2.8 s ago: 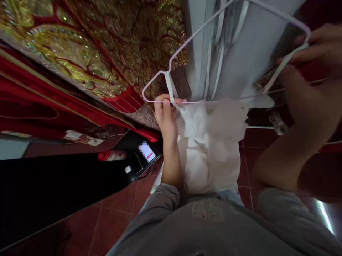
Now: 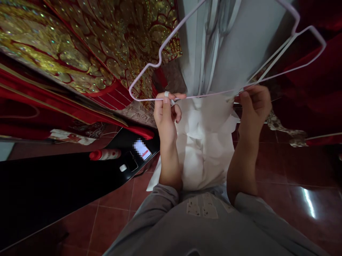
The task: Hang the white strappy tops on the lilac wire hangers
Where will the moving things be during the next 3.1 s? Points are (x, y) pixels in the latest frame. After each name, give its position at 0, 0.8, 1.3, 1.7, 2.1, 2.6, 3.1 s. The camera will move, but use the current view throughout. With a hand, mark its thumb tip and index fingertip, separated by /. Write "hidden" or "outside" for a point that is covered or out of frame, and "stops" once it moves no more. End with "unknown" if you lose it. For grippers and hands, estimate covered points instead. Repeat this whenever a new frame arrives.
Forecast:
lilac wire hanger: (230, 51) (234, 45) (237, 44) (244, 47) (248, 47) (251, 49) (255, 48)
left hand: (166, 94)/(173, 102) (163, 93)/(173, 101) (168, 95)/(176, 100) (148, 106)/(151, 98) (153, 98)/(148, 88) (145, 106)/(138, 93) (164, 72)/(160, 78)

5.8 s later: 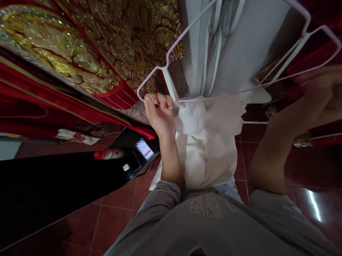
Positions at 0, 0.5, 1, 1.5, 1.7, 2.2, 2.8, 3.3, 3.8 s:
lilac wire hanger: (239, 51) (241, 52) (240, 53) (242, 53) (239, 54) (237, 52) (232, 54) (236, 51) (235, 51)
white strappy top: (206, 141) (201, 142) (199, 143) (197, 143) (201, 143) (206, 140) (206, 140) (208, 135) (206, 138)
left hand: (139, 90)/(155, 105) (148, 94)/(160, 105) (174, 102)/(181, 104) (149, 98)/(152, 95) (171, 94)/(176, 96) (169, 91)/(176, 99) (169, 93)/(177, 100) (173, 93)/(180, 101) (171, 90)/(178, 100)
right hand: (311, 80)/(300, 90) (243, 100)/(232, 101) (229, 98)/(227, 102) (225, 99)/(227, 101) (222, 99)/(226, 101) (249, 100)/(256, 94) (260, 88)/(258, 99) unknown

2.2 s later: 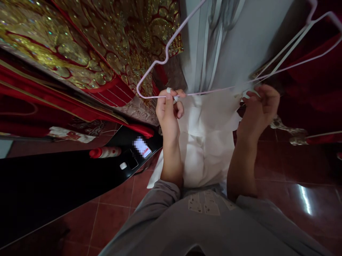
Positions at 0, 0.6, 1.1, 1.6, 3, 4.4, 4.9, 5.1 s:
lilac wire hanger: (239, 47) (235, 49) (238, 45) (237, 46) (246, 50) (232, 43) (232, 45) (228, 46)
left hand: (167, 88)/(175, 96) (167, 90)/(175, 98) (171, 90)/(178, 99) (169, 87)/(176, 98) (172, 70)/(162, 71) (163, 83)/(160, 92) (161, 84)/(159, 93) (160, 84)/(160, 93)
right hand: (249, 99)/(257, 92) (262, 86)/(259, 97) unknown

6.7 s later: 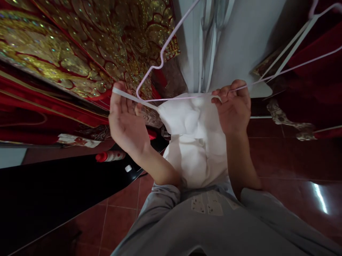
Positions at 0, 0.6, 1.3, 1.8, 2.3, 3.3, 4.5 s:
lilac wire hanger: (239, 48) (222, 48) (228, 49) (223, 45) (218, 46) (238, 48) (235, 48)
white strappy top: (196, 141) (202, 141) (206, 140) (205, 139) (205, 136) (201, 142) (199, 141)
left hand: (111, 100)/(120, 88) (161, 91)/(171, 101) (162, 89)/(171, 99) (161, 91)/(170, 100) (162, 92)/(172, 100) (150, 104)/(144, 100) (149, 85)/(144, 86)
right hand: (227, 94)/(233, 93) (241, 91)/(243, 88) (246, 85)/(252, 90) (271, 59)/(302, 15) (331, 65)/(333, 55) (254, 76)/(250, 82) (243, 83)/(238, 87)

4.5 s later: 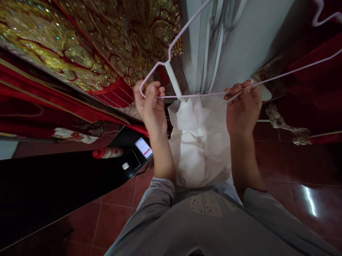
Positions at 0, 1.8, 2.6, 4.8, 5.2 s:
lilac wire hanger: (243, 48) (234, 48) (242, 51) (237, 43) (245, 46)
left hand: (154, 81)/(148, 82) (166, 88)/(172, 93) (180, 103)/(185, 101) (167, 92)/(177, 101) (173, 92)/(180, 100)

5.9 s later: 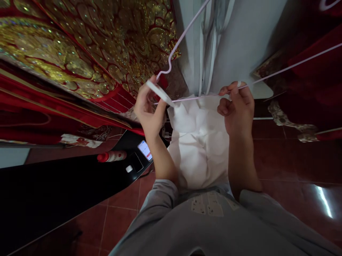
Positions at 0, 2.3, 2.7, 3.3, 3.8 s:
lilac wire hanger: (246, 48) (231, 50) (233, 50) (237, 52) (238, 52)
left hand: (162, 91)/(149, 85) (156, 91)/(162, 97) (157, 90)/(164, 98) (160, 102)/(174, 109) (107, 103)/(118, 88)

